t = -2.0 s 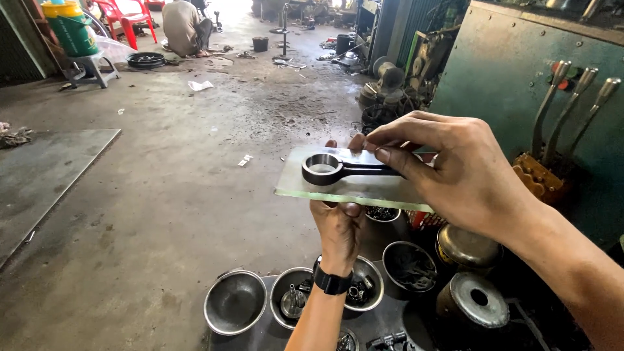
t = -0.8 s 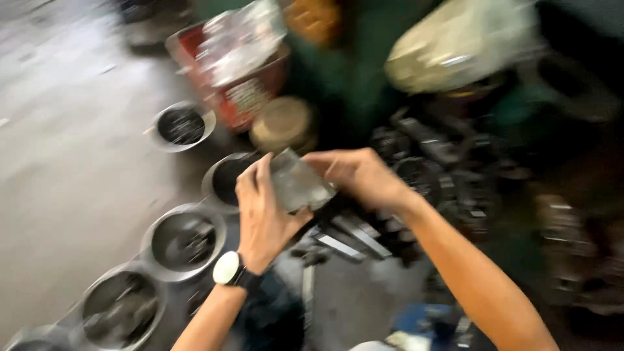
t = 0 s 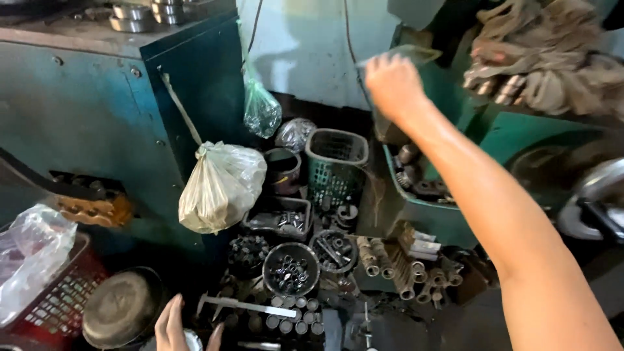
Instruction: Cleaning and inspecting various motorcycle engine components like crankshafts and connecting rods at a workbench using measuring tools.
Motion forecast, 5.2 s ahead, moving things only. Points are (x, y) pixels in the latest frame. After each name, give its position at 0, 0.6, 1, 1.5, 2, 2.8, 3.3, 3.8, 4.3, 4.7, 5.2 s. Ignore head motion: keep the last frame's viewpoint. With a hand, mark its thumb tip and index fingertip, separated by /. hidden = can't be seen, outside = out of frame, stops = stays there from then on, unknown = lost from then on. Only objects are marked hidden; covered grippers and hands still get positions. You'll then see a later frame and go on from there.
clear plastic bag of pins: hidden hidden hidden hidden (285, 224) outside outside outside outside outside outside
left hand: (218, 323)/(176, 299) outside outside outside unknown
right hand: (381, 83)/(379, 64) (355, 114)/(355, 101) (327, 163)/(329, 157) (293, 243)/(294, 239) (286, 221)/(288, 214) outside outside outside outside outside outside

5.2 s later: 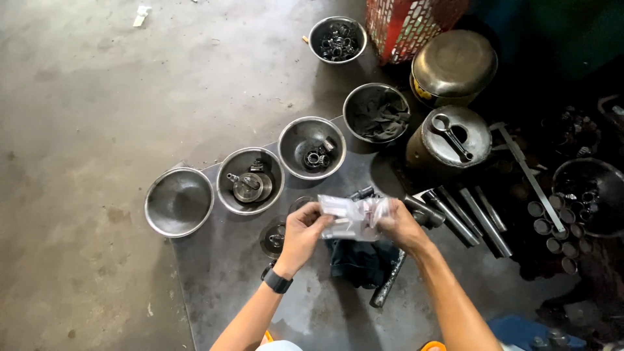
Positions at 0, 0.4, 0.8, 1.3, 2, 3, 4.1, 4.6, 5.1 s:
clear plastic bag of pins: (353, 217) (387, 207) (409, 222) (406, 226) (412, 227) (406, 227) (434, 236) stops
shiny steel piston pin: hidden hidden hidden hidden hidden hidden (358, 200) (363, 213) (360, 218)
small clear plastic wrapper: hidden hidden hidden hidden hidden hidden (356, 194) (363, 217) (360, 225)
left hand: (331, 217)/(333, 212) (363, 221)/(363, 209) (357, 236)/(359, 232) (360, 237)/(365, 235) (359, 241)/(363, 240) (358, 243)/(362, 243) (352, 210)/(356, 198) (360, 217)/(365, 201) (355, 221)/(358, 213)
right hand: (370, 221)/(362, 214) (397, 208)/(392, 203) (416, 225)/(421, 223) (413, 234)/(414, 230) (416, 233)/(416, 230) (414, 232)/(412, 228) (376, 208)/(374, 193) (372, 215)/(375, 207) (362, 221)/(365, 215)

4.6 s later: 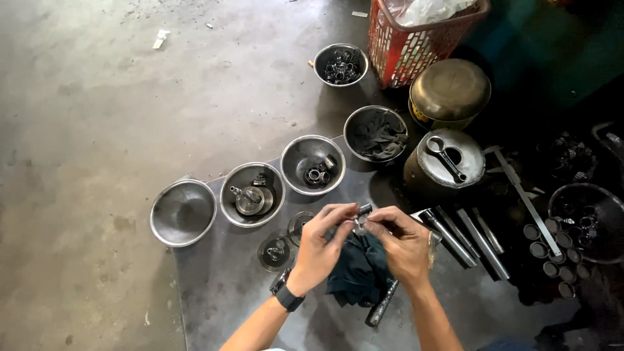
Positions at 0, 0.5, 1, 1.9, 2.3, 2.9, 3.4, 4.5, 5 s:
shiny steel piston pin: (358, 223) (355, 228) (354, 237) (365, 235) (356, 224) (355, 227) (357, 232) (354, 219) (350, 214)
small clear plastic wrapper: (358, 227) (356, 235) (354, 243) (365, 231) (359, 218) (360, 224) (356, 234) (354, 222) (349, 217)
left hand: (355, 226)/(359, 211) (351, 231)/(353, 223) (348, 226)/(351, 228) (358, 231)/(368, 237) (360, 237)/(358, 228) (355, 234)/(354, 226) (350, 234)/(354, 242) (351, 227)/(351, 218) (349, 223)/(347, 214)
right hand: (367, 225)/(370, 218) (357, 231)/(360, 226) (357, 235)/(354, 227) (374, 217)/(375, 213) (364, 223)/(363, 217) (367, 224)/(362, 222) (368, 227)/(363, 225) (366, 223)/(366, 211) (359, 225)/(360, 220)

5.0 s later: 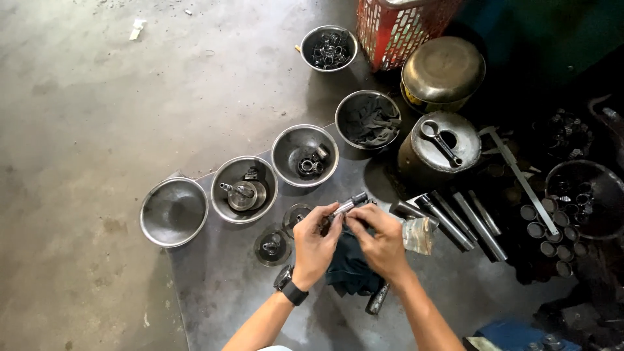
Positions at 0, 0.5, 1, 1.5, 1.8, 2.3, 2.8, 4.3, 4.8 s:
steel connecting rod: (441, 142) (441, 142) (441, 142) (441, 142) (441, 142) (441, 142) (441, 142) (432, 157) (313, 234)
shiny steel piston pin: (343, 208) (352, 216) (388, 204) (363, 222) hidden hidden hidden hidden (353, 214)
small clear plastic wrapper: (342, 211) (351, 222) (332, 207) (347, 213) (355, 219) hidden hidden hidden hidden
left hand: (342, 217)/(340, 207) (341, 222)/(341, 214) (321, 210)/(323, 209) (327, 210)/(333, 211) (305, 198)/(338, 200) (316, 202)/(344, 200) (338, 195)/(353, 199) (314, 232)/(318, 225) (318, 217)/(336, 213)
right hand: (353, 219)/(354, 214) (360, 222)/(357, 211) (388, 214)/(382, 207) (351, 227)/(351, 204) (354, 222)/(353, 209) (340, 236)/(335, 222) (345, 228)/(342, 215) (428, 170)/(439, 167) (351, 221)/(344, 202)

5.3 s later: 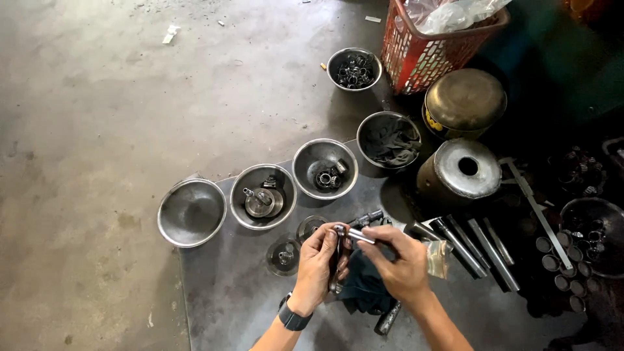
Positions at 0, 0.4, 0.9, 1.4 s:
steel connecting rod: (336, 257) (340, 260) (341, 259) (358, 252)
left hand: (330, 231)/(347, 230) (338, 236)/(351, 233) (337, 237)/(349, 233) (355, 243)/(362, 237)

